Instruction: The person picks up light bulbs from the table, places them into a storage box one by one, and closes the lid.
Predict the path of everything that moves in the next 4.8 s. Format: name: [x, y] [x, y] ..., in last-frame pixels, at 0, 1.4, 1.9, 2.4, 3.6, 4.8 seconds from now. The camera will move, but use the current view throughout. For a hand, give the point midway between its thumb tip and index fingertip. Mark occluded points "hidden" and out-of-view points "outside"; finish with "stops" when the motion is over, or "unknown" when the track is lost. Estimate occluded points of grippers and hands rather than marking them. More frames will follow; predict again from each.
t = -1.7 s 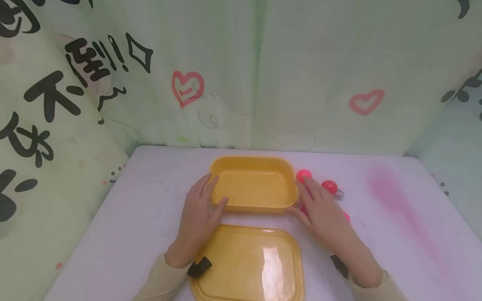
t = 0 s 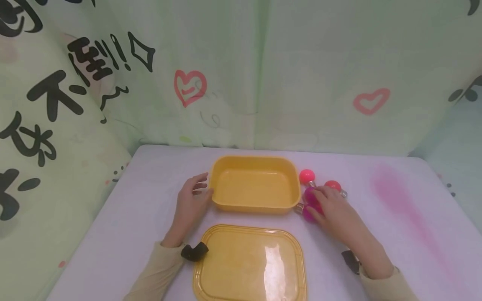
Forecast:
purple light bulb: [307, 214] [309, 211] [308, 212] [313, 207] [314, 197] [281, 187]
right hand: [313, 202] [307, 211] [307, 211] [309, 208] [310, 198] [283, 190]

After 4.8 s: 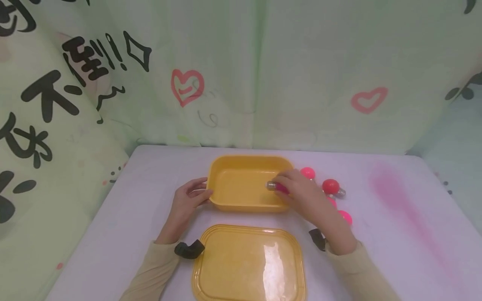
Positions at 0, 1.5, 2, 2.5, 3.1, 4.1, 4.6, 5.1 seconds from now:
purple light bulb: [279, 187] [257, 192] stops
right hand: [281, 189] [258, 193] [258, 191] [257, 191] [266, 184] [295, 180] [305, 184] [310, 189]

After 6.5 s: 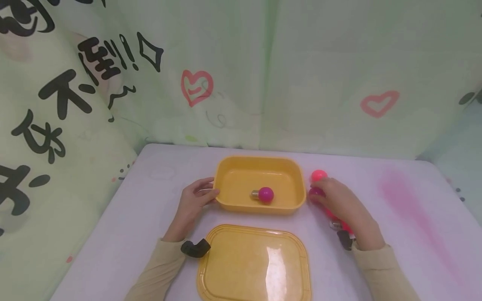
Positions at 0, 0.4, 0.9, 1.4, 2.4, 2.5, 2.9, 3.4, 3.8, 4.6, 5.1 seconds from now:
purple light bulb: [316, 193] [315, 189] [314, 183] [307, 179] [285, 182] [283, 184] [279, 188] [276, 190] stops
right hand: [314, 198] [315, 193] [313, 186] [307, 183] [285, 187] [284, 189] [279, 191] [277, 193] [276, 193] [283, 188] [291, 186]

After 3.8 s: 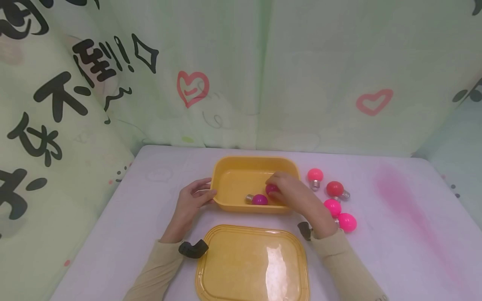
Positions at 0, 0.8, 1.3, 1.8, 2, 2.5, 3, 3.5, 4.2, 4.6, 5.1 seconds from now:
right hand: [273, 192] [280, 186] [288, 185] [300, 180] [304, 179] [311, 177] [314, 176] [316, 177] stops

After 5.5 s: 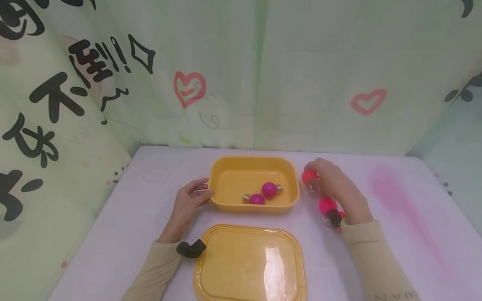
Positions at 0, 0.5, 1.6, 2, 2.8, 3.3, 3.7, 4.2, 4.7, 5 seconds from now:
coral pink light bulb: [310, 178] [306, 174] [288, 176] [280, 183] [272, 189] [270, 192] stops
right hand: [310, 178] [307, 177] [290, 181] [283, 189] [275, 193] [272, 193] [272, 195] [273, 194] [281, 192] [286, 190]

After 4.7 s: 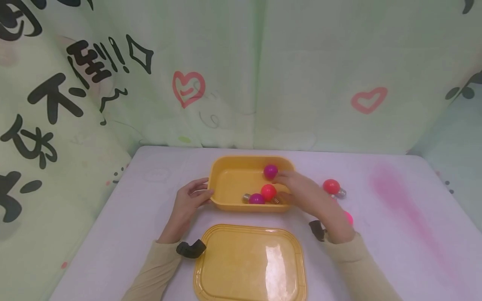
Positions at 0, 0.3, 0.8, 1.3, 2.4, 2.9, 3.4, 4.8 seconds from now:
hot pink light bulb: [327, 206] [327, 206] [327, 206] [327, 206] [328, 206] [327, 205] [324, 204] [304, 183]
right hand: [281, 192] [286, 190] [298, 193] [311, 197] [327, 206] [326, 209] [325, 207] [304, 187]

